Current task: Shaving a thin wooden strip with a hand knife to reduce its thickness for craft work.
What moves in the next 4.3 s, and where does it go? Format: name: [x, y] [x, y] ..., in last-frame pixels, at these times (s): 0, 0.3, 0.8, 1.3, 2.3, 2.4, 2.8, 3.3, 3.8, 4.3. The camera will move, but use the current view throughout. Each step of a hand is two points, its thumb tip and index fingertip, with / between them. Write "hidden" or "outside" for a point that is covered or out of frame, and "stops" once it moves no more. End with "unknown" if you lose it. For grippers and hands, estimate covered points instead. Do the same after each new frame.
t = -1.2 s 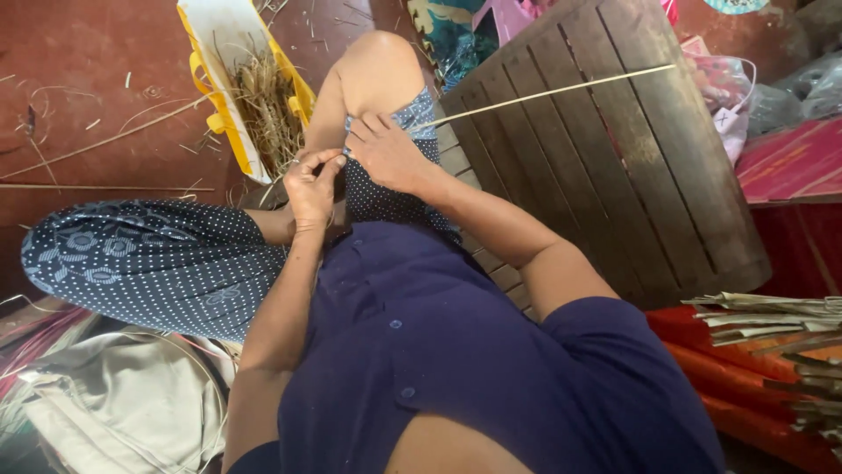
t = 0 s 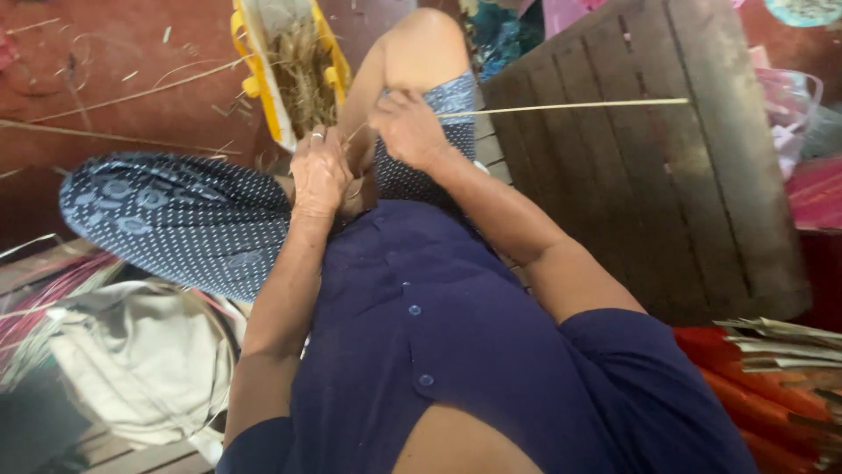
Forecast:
thin wooden strip: [493, 111] [454, 118] [361, 124] [243, 195] [132, 361] [147, 355] [191, 312] [187, 315] [194, 311] [197, 304]
small hand knife: [375, 118] [374, 117] [377, 119] [368, 118] [313, 152] [317, 147] [337, 134] [334, 136] stops
left hand: [346, 141]/[340, 145] [305, 175]/[309, 175] [216, 242]/[226, 252] [76, 318]/[80, 323] [180, 436]/[186, 430] [222, 419]/[227, 416] [258, 399]/[263, 405] [251, 386]/[259, 388] [271, 380]/[266, 384] [283, 379]/[281, 382]
right hand: [376, 128]/[376, 129] [373, 123]/[374, 124] [376, 121]/[380, 121] [376, 124]/[371, 124] [308, 151]/[314, 151] [309, 145]/[320, 143] [328, 134]/[340, 131] [328, 137]/[336, 134] stops

